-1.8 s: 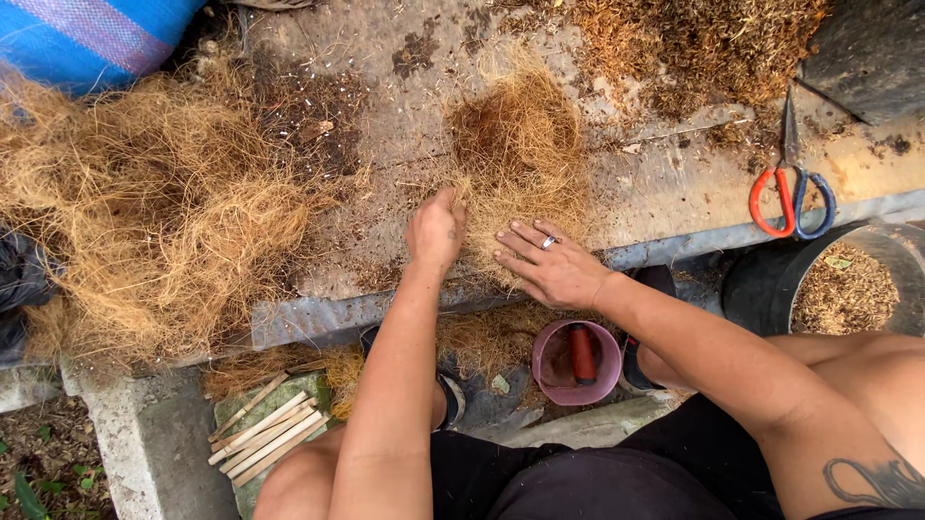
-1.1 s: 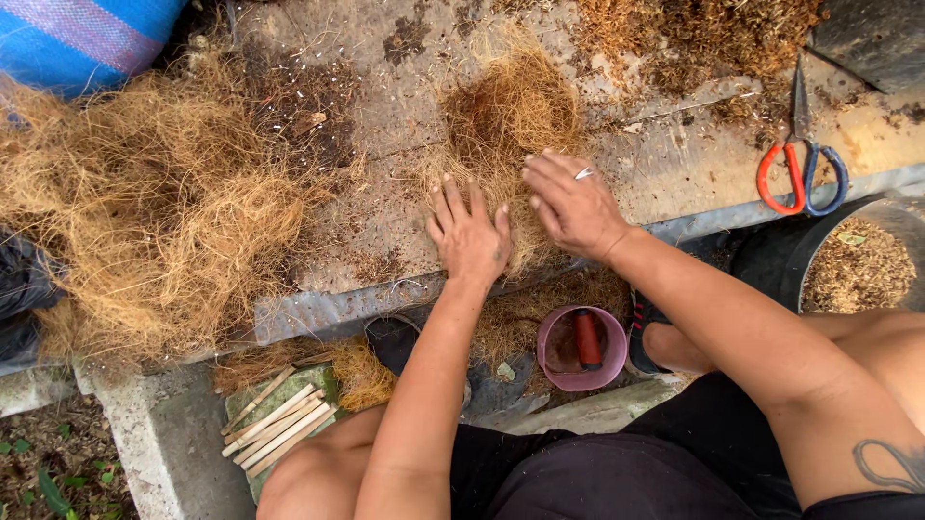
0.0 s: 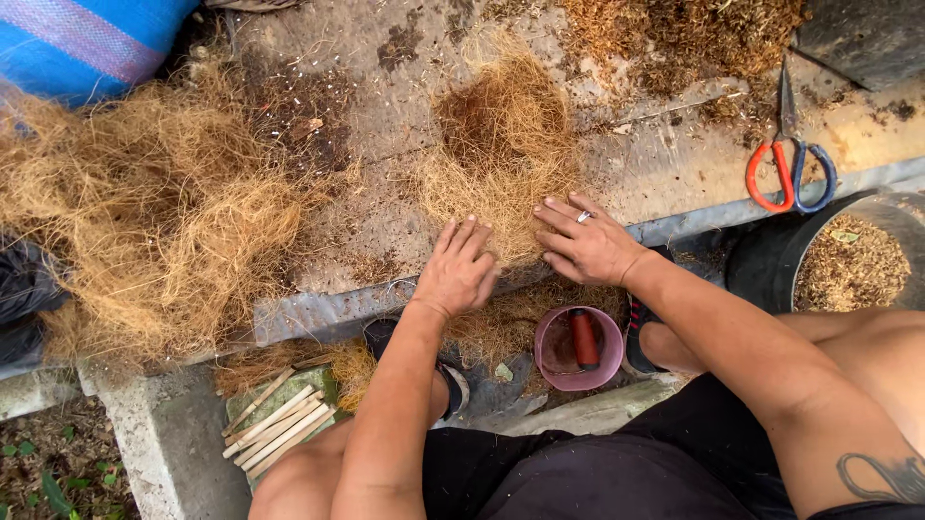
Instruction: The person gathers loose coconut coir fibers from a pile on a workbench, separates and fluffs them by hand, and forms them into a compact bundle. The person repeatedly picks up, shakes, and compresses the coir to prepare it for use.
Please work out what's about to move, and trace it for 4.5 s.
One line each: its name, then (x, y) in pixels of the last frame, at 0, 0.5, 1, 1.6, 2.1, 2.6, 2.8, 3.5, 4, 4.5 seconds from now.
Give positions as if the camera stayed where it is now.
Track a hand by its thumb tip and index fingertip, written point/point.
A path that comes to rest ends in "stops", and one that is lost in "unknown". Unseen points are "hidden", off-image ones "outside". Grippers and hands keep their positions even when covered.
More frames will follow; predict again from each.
flat pad of coir fibers: (500, 162) (507, 151) (504, 133) (502, 151) stops
brown clump of coir fibers: hidden hidden hidden hidden hidden (219, 158) (202, 151) outside (339, 77) (374, 94)
pale golden clump of coir fibers: (228, 238) (228, 238) (228, 238) (179, 239) (125, 213) (154, 302) stops
left hand: (491, 269)/(489, 257) (498, 222)/(468, 185) (495, 213)/(459, 171) (233, 225)/(211, 199) (107, 249)/(86, 231) (236, 304)/(211, 244) (305, 303)/(249, 253) (196, 248)/(140, 210) (231, 127)/(122, 34) (326, 90)/(328, 70)
right hand: (552, 260)/(540, 234) (499, 230)/(484, 196) (493, 215)/(480, 170) (523, 190)/(521, 153) (427, 201)/(425, 172) (222, 159)/(267, 140) (205, 194)/(252, 159) outside (363, 36)/(337, 49) outside

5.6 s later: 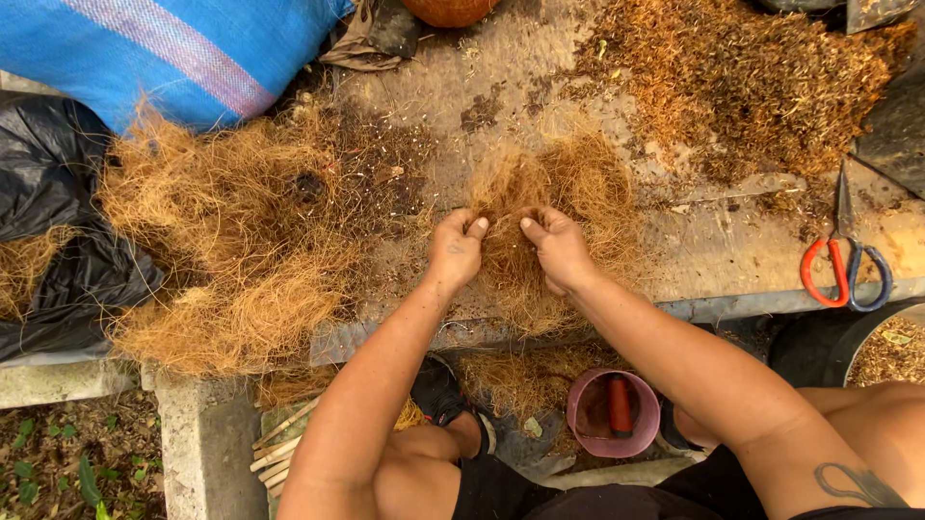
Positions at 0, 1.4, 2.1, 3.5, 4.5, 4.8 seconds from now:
flat pad of coir fibers: (578, 209) (578, 209) (578, 209) (557, 223) stops
brown clump of coir fibers: (512, 224) (513, 252) (510, 256) stops
left hand: (487, 219)/(485, 215) (473, 241)/(466, 247) (480, 262)/(473, 268) (530, 286)/(515, 237) (533, 304)/(503, 245) (528, 304)/(502, 247)
right hand: (525, 221)/(520, 216) (528, 288)/(538, 272) (532, 294)/(547, 267) (536, 296)/(522, 262) (535, 300)/(520, 247) (535, 295)/(522, 245)

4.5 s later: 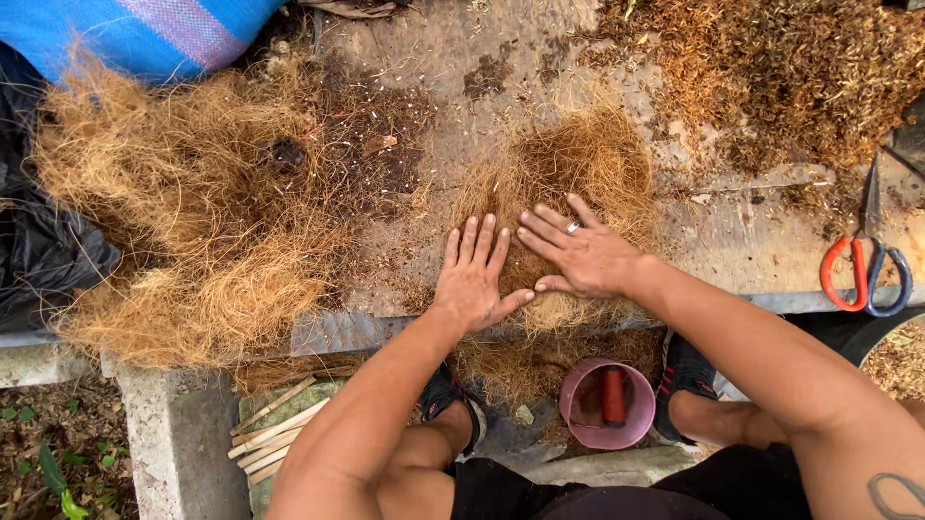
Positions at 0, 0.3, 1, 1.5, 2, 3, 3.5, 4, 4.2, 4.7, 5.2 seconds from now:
flat pad of coir fibers: (561, 209) (556, 208) (559, 198) (557, 245) stops
brown clump of coir fibers: (509, 246) (506, 246) (514, 242) (499, 222) hidden hidden hidden hidden hidden hidden hidden
pale golden clump of coir fibers: (224, 303) (224, 303) (224, 303) (224, 303) (171, 195) (292, 150) (445, 140) (553, 231) (544, 220) (533, 200) (758, 109)
left hand: (533, 293)/(502, 226) (527, 292)/(501, 229) (533, 278)/(505, 212) (315, 245)/(238, 197) (157, 233)/(153, 226) (378, 265)/(328, 203) (330, 208)/(263, 128) (473, 204)/(477, 150) (443, 200)/(441, 190) (469, 208)/(466, 184) (289, 202)/(285, 195)
right hand: (535, 288)/(521, 229) (535, 283)/(523, 227) (507, 231)/(493, 183) (579, 179)/(584, 124) (442, 246)/(430, 192) (329, 137)/(351, 100) (497, 147)/(464, 116) (580, 198)/(567, 163) (593, 191)/(599, 182) (537, 176)/(527, 163) (766, 97)/(742, 85)

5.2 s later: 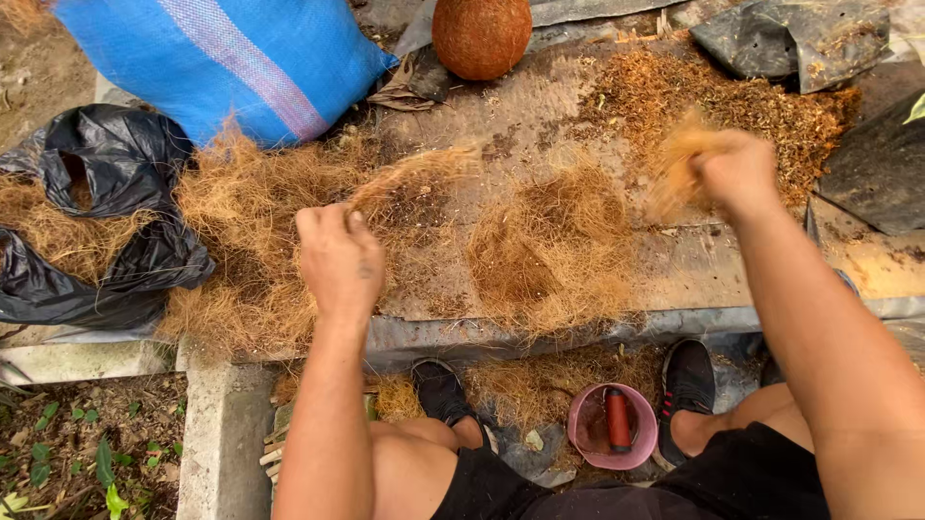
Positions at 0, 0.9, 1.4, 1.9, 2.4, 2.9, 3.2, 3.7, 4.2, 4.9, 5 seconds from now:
flat pad of coir fibers: (556, 253) (556, 253) (556, 253) (556, 253) (556, 253) (556, 253) (556, 253) (562, 267) (543, 243) (485, 211) (485, 211)
pale golden clump of coir fibers: (685, 162) (528, 187) (536, 223) (562, 219) (550, 230) (559, 194) (548, 171) (528, 212) (514, 210) stops
thin tuft of coir strands: (405, 173) (237, 394) stops
thick handful of coir fibers: hidden hidden hidden hidden hidden hidden hidden (332, 277) (332, 277) (302, 281) (281, 271)
left hand: (357, 218)/(353, 216) (513, 174)/(498, 173) (506, 209)/(499, 222) (518, 209)/(511, 231) (505, 197)/(501, 234) (523, 197)/(524, 221) (518, 170)/(522, 193) (510, 222)/(500, 207) (523, 236)/(511, 204) (277, 278)/(274, 278) (247, 260)/(248, 264)
right hand: (692, 155)/(675, 149) (526, 183)/(517, 170) (530, 203)/(520, 205) (528, 220)/(525, 216) (557, 211)/(547, 226) (560, 200)/(556, 200) (557, 175)/(553, 171) (529, 236)/(528, 206) (516, 227)/(515, 194) (550, 192)/(553, 172) (534, 196)/(535, 176)

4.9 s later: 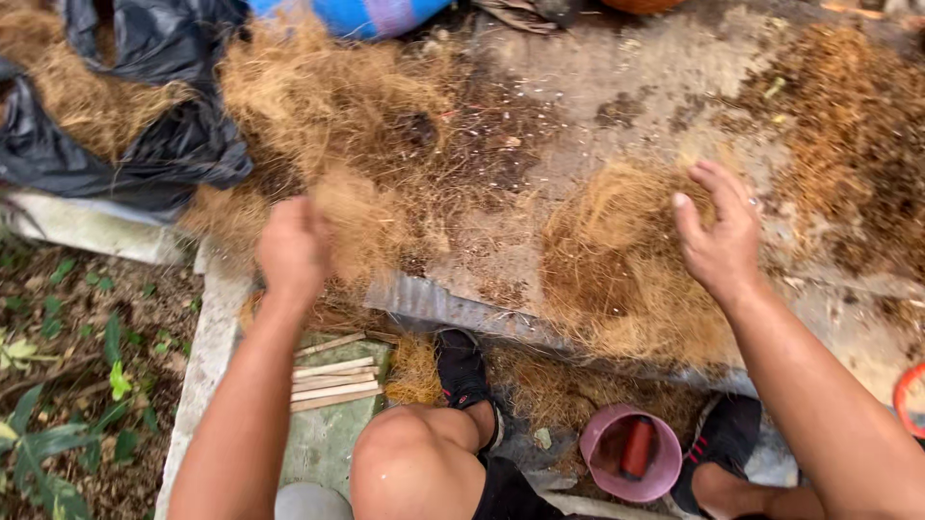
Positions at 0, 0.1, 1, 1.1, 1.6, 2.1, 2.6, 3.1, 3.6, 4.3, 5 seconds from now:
thick handful of coir fibers: (354, 224) (335, 212) (568, 229) (558, 236) (510, 192) (401, 133) (356, 188) (298, 145) (477, 190) (697, 38) (724, 158)
left hand: (326, 209)/(322, 208) (296, 185)/(298, 190) (372, 240)/(346, 218) (350, 222)/(347, 233) (163, 154)/(175, 115) (416, 202)/(400, 176) (335, 163)/(348, 157) (298, 139)/(290, 126) (471, 234)/(495, 213) (666, 40)/(636, 79) (719, 125)/(703, 95)
right hand: (679, 195)/(692, 170) (660, 198)/(669, 172) (570, 180)/(560, 162) (560, 195)/(551, 178) (507, 157)/(495, 147) (434, 144)/(441, 120) (467, 139)/(446, 147) (438, 184)/(450, 150) (514, 160)/(501, 164) (734, 26)/(723, 17) (725, 110)/(711, 115)

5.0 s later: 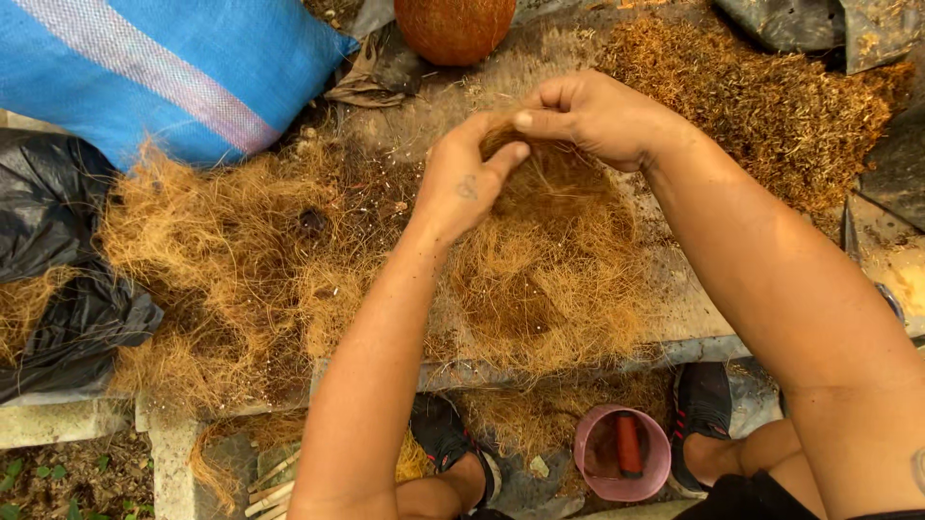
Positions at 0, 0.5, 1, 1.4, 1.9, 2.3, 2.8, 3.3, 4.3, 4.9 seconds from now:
flat pad of coir fibers: (546, 282) (546, 282) (546, 282) (546, 282) (546, 282) (546, 282) (546, 282) (546, 282) (566, 283) (540, 248)
thick handful of coir fibers: (535, 166) (536, 185) (524, 129) (536, 155) (546, 173) (546, 147) (569, 191) (552, 189) (557, 201) (545, 180)
left hand: (522, 141)/(507, 118) (507, 141)/(506, 171) (521, 154)/(524, 157) (544, 182)/(516, 220) (533, 169)/(499, 160) (518, 132)/(515, 149) (538, 178)/(515, 160) (520, 186)/(502, 188) (585, 238)/(553, 186) (440, 188)/(416, 162)
right hand: (522, 127)/(520, 131) (548, 150)/(547, 160) (568, 116)/(563, 111) (576, 117)/(577, 124) (561, 144)/(551, 128) (573, 132)/(563, 123) (555, 167)/(543, 151) (576, 179)/(582, 179) (575, 191)/(589, 192) (593, 151)/(614, 131)

